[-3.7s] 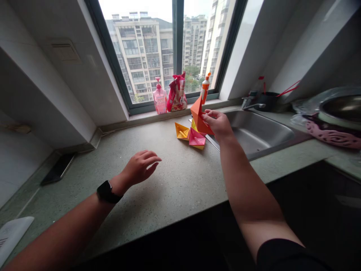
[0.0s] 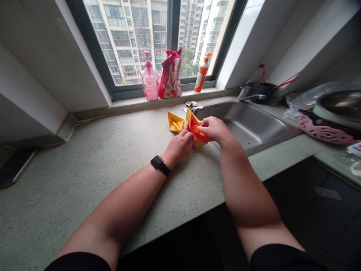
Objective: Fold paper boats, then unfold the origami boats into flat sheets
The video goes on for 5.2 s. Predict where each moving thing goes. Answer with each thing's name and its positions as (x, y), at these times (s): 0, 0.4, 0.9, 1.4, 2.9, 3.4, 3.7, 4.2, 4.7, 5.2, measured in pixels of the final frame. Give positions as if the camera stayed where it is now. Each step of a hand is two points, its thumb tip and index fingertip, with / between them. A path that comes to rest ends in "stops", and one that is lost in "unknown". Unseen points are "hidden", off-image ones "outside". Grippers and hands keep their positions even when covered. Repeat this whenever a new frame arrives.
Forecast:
orange origami paper boat: (197, 129) (193, 132) (191, 131) (193, 131) (192, 133) (192, 133) (192, 133) (192, 133) (193, 131) (174, 141)
left hand: (192, 143)/(194, 141) (188, 142)/(189, 141) (185, 141)/(188, 142) (188, 137)/(184, 145) (114, 145)/(114, 159) (115, 144)/(117, 160) (113, 143)/(119, 158) (111, 144)/(119, 158) (112, 144)/(120, 158) (115, 146)/(121, 154)
right hand: (198, 130)/(201, 132) (194, 136)/(196, 139) (195, 133)/(195, 135) (196, 116)/(195, 120) (123, 149)/(130, 154) (124, 147)/(131, 153) (121, 145)/(128, 152) (216, 99)/(209, 106) (198, 134)/(200, 135) unknown

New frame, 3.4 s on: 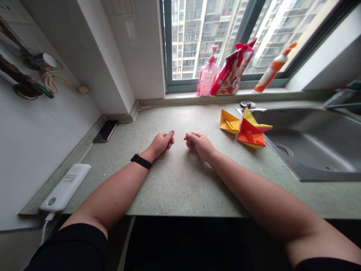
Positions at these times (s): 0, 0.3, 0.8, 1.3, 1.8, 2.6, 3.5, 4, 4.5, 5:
orange origami paper boat: (250, 134) (250, 134) (250, 134) (253, 133) (230, 139) (187, 150) (185, 161) (188, 161) (206, 135) (182, 144)
nested orange and yellow paper boats: (253, 146) (253, 146) (253, 146) (254, 144) hidden hidden hidden hidden (189, 187) (189, 187)
left hand: (176, 129)/(173, 143) (174, 127)/(174, 142) (174, 128)/(175, 141) (176, 129)/(175, 142) (176, 131)/(176, 139) (175, 136)/(177, 133) (182, 143)/(183, 141) (181, 142)/(185, 141) (190, 150)/(192, 157) (180, 135)/(181, 131)
right hand: (184, 133)/(186, 139) (185, 130)/(185, 138) (302, 99)/(285, 107) (255, 138)/(257, 140) unknown

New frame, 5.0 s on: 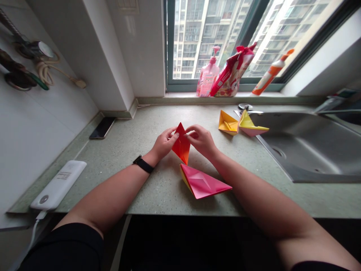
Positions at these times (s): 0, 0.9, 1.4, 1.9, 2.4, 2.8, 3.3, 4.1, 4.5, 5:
orange origami paper boat: (182, 144) (183, 140) (188, 133) (178, 127) (180, 125) (180, 126) (181, 121) (177, 130) (171, 129) (168, 127)
left hand: (179, 134)/(181, 131) (177, 134)/(181, 126) (177, 132)/(178, 138) (168, 127)/(169, 135) (172, 127)/(171, 135) (173, 129)/(172, 135) (169, 129)/(170, 133) (176, 132)/(173, 125) (163, 119)/(165, 123) (158, 120)/(160, 121)
right hand: (183, 135)/(186, 133) (186, 130)/(186, 132) (205, 123)/(201, 124) (181, 138)/(185, 140) (181, 141)/(185, 138) (181, 139)/(184, 140) (201, 122)/(202, 127) (190, 135)/(193, 135) (192, 133)/(194, 135) (188, 133)/(194, 136)

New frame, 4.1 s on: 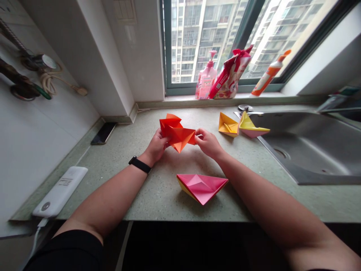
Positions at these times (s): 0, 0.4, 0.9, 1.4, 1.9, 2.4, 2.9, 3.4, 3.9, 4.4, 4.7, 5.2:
orange origami paper boat: (177, 133) (170, 132) (167, 131) (170, 130) (170, 130) (169, 123) (171, 128) (178, 117) (180, 119) (179, 119) (175, 116) (185, 141)
left hand: (175, 136)/(172, 129) (162, 124)/(164, 127) (157, 124)/(159, 125) (158, 122)/(164, 122) (158, 121)/(164, 121) (168, 128)/(174, 126) (167, 129)/(171, 127) (161, 126)/(157, 125) (157, 129)/(157, 128) (148, 123)/(152, 121) (161, 130)/(166, 123) (176, 161)/(188, 165)
right hand: (190, 138)/(192, 138) (191, 136)/(194, 138) (188, 137)/(194, 139) (192, 130)/(198, 133) (194, 128)/(198, 133) (191, 129)/(196, 134) (199, 123)/(202, 130) (211, 120)/(214, 124) (213, 116)/(217, 122) (213, 117)/(217, 122) (220, 116)/(222, 115) (189, 144)/(184, 145)

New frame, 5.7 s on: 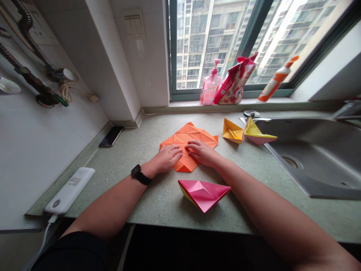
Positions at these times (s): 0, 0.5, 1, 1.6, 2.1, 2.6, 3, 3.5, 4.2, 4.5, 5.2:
orange origami paper boat: (188, 145) (186, 146) (184, 148) (184, 149) (182, 147) (145, 148) (134, 151) (130, 149) (131, 149) (133, 148) (127, 149)
left hand: (182, 155)/(185, 153) (189, 176)/(183, 149) (189, 177)/(182, 151) (189, 177)/(182, 151) (188, 176)/(181, 150) (155, 169)/(143, 152) (143, 173)/(130, 157) (138, 156)/(128, 147) (146, 141)/(140, 134) (147, 135)/(145, 130) (185, 155)/(181, 164)
right hand: (189, 153)/(184, 150) (186, 151)/(183, 144) (189, 137)/(190, 129) (186, 136)/(187, 128) (195, 144)/(199, 135) (201, 144)/(198, 137) (201, 145)/(197, 140) (202, 145)/(197, 140) (203, 146)/(198, 141) (202, 144)/(199, 142) (202, 185)/(202, 188)

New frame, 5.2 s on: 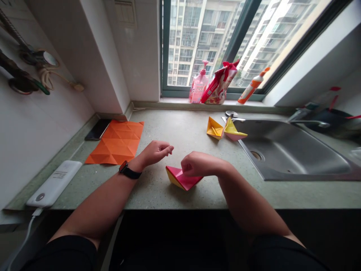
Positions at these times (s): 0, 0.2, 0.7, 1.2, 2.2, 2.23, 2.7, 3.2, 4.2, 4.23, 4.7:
pink paper boat: (185, 178) (185, 166) (184, 157) (182, 158) (182, 155) (183, 155) (202, 127) (176, 140) stops
nested orange and yellow paper boats: (174, 179) (175, 165) (176, 157) (174, 158) (174, 156) (174, 156) (187, 172) (190, 182) stops
left hand: (174, 148)/(170, 157) (175, 148)/(172, 155) (172, 143)/(169, 147) (174, 145)/(172, 146) (173, 144)/(170, 145) (173, 144)/(170, 145) (177, 154)/(174, 154) (174, 143)/(169, 135) (168, 137)/(168, 132) (168, 137)/(168, 132) (169, 141)/(170, 137)
right hand: (187, 174)/(187, 177) (185, 164)/(187, 166) (185, 155)/(189, 158) (183, 155)/(188, 159) (184, 152)/(188, 156) (184, 151)/(189, 155) (204, 127)/(205, 132) (177, 143)/(179, 146) (179, 139)/(180, 142) (180, 138)/(181, 142) (189, 135)/(190, 137)

